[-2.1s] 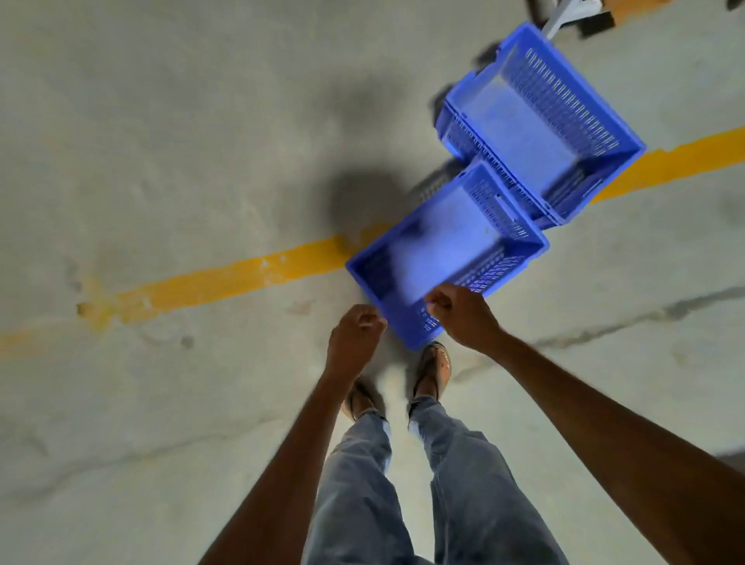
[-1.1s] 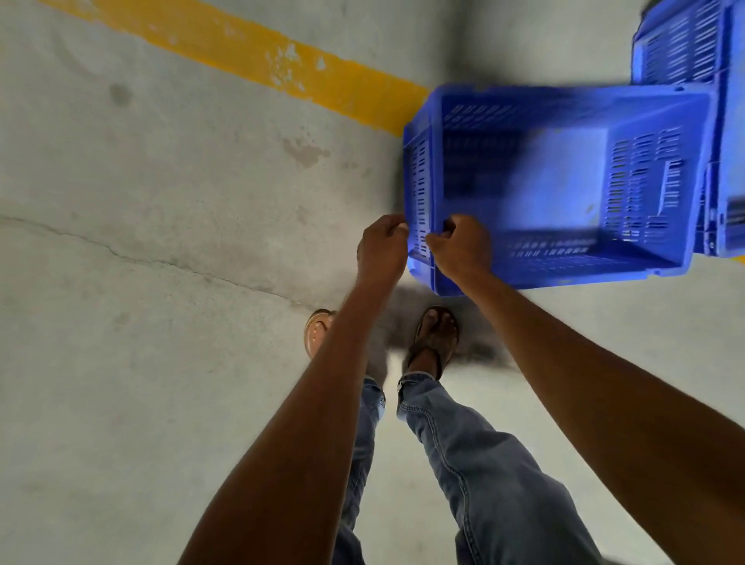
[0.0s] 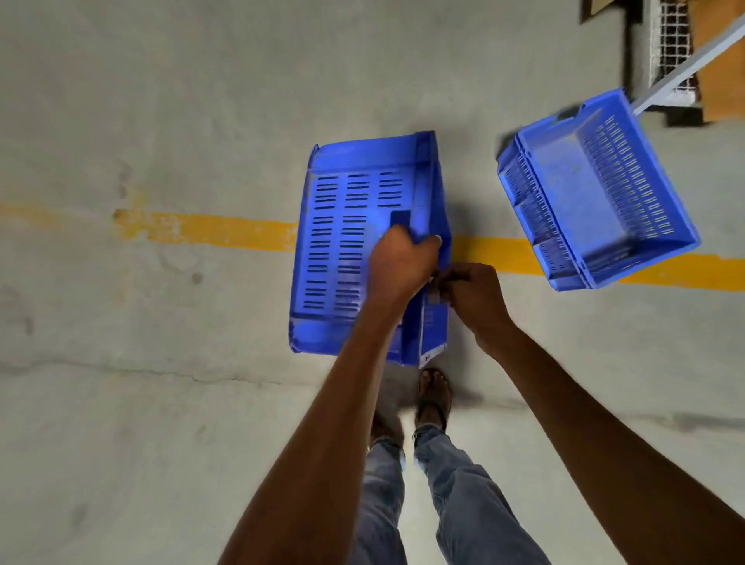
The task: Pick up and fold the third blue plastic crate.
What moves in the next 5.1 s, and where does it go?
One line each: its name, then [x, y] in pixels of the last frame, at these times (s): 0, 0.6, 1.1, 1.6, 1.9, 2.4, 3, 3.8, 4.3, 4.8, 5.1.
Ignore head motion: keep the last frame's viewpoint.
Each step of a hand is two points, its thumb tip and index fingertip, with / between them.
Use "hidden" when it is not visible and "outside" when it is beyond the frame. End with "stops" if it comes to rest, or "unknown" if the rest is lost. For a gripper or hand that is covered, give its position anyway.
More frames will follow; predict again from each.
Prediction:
blue plastic crate: [372, 247] [101, 295] outside outside outside outside outside outside outside outside outside
right hand: [440, 289]/[428, 285] [407, 267]/[423, 272] [289, 217]/[309, 260] outside outside outside outside outside outside outside outside

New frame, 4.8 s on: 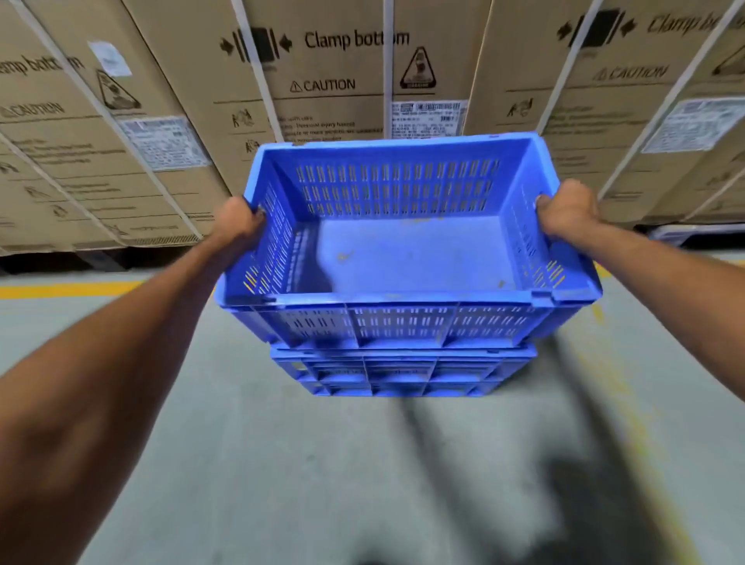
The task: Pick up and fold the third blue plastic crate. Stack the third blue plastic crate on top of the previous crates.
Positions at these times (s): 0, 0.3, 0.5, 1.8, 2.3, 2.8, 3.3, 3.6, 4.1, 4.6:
blue plastic crate: [405, 242] [405, 235] [406, 235] [406, 262] [405, 262] [402, 256] stops
left hand: [261, 211]/[251, 227] [266, 214]/[266, 222] [269, 212]/[257, 199] [371, 321]/[347, 312] [373, 323]/[344, 313] [385, 317]/[379, 285] [380, 147]/[354, 108] unknown
right hand: [547, 199]/[565, 203] [542, 217]/[549, 214] [538, 217]/[557, 193] [432, 326]/[441, 301] [449, 336]/[468, 310] [427, 318]/[435, 299] [646, 214]/[651, 189] unknown

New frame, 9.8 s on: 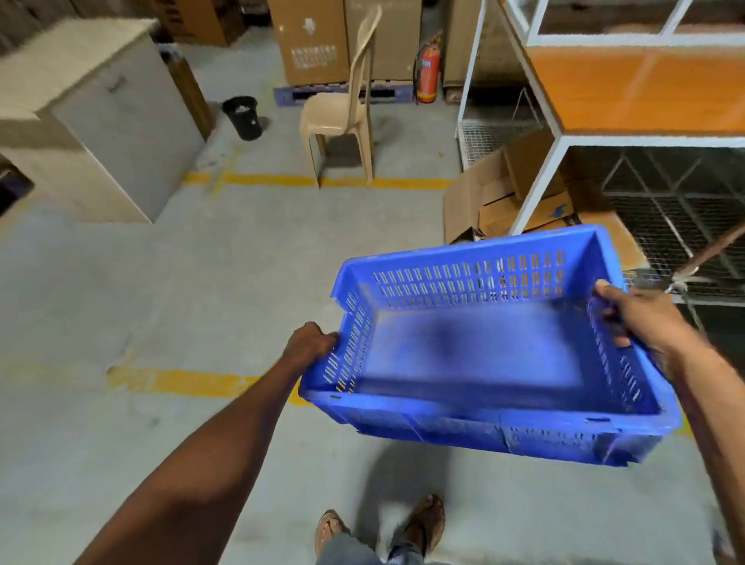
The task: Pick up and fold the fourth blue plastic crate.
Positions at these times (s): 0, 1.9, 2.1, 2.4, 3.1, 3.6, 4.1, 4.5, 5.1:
blue plastic crate with broken handle: [483, 350] outside outside outside outside outside outside outside outside
right hand: [598, 288]/[598, 304] outside outside outside outside outside outside outside outside

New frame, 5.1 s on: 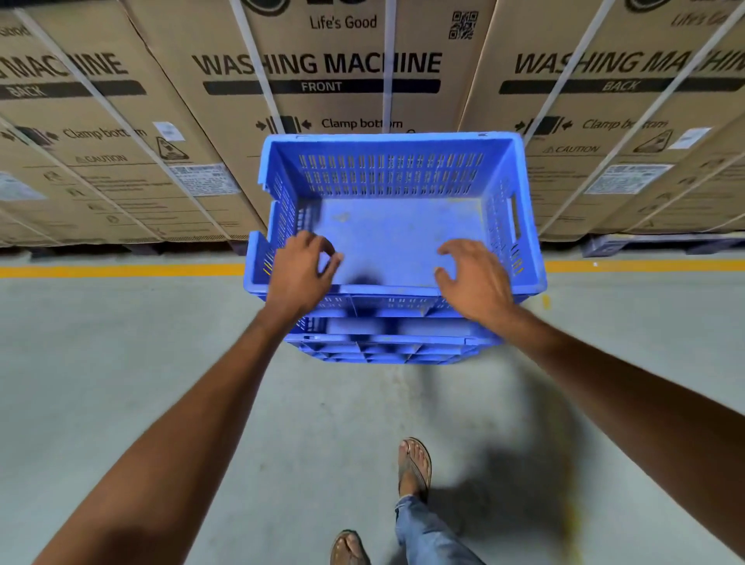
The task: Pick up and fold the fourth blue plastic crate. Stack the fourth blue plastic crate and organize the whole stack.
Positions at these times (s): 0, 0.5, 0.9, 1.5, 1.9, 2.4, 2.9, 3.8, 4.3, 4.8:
blue plastic crate with broken handle: [393, 227] [396, 236] stops
left hand: [343, 260]/[330, 264] [322, 304]/[335, 295] [325, 322]/[333, 308] [328, 322]/[325, 312] [338, 351]/[333, 338] [340, 342]/[338, 340] [364, 358]/[358, 352] [378, 370]/[373, 368] [370, 369]/[375, 365] [291, 353]/[273, 345]
right hand: [441, 274]/[441, 256] [430, 311]/[435, 304] [430, 329]/[432, 325] [425, 328]/[429, 311] [437, 361]/[442, 347] [437, 345]/[437, 340] [427, 363]/[434, 359] [422, 372]/[429, 373] [430, 378]/[424, 379] [328, 364]/[319, 356]

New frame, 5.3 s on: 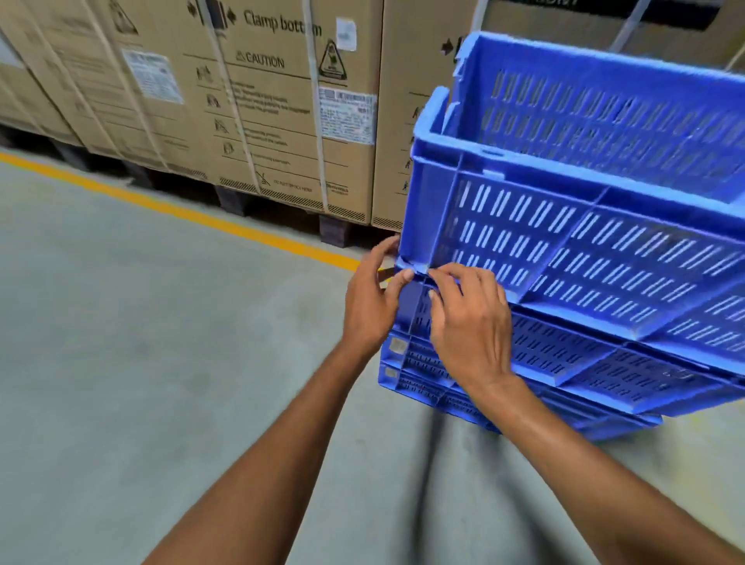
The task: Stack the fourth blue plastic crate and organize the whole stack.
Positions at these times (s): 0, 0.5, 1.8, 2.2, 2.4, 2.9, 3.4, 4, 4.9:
blue plastic crate with broken handle: [582, 204] [592, 186] [605, 214] hidden hidden hidden [626, 186] [616, 195] [625, 212]
left hand: [407, 268]/[400, 243] [392, 243]/[399, 251] [436, 81]/[476, 54] unknown
right hand: [444, 289]/[438, 269] [403, 131]/[441, 111] [409, 158]/[431, 144] unknown

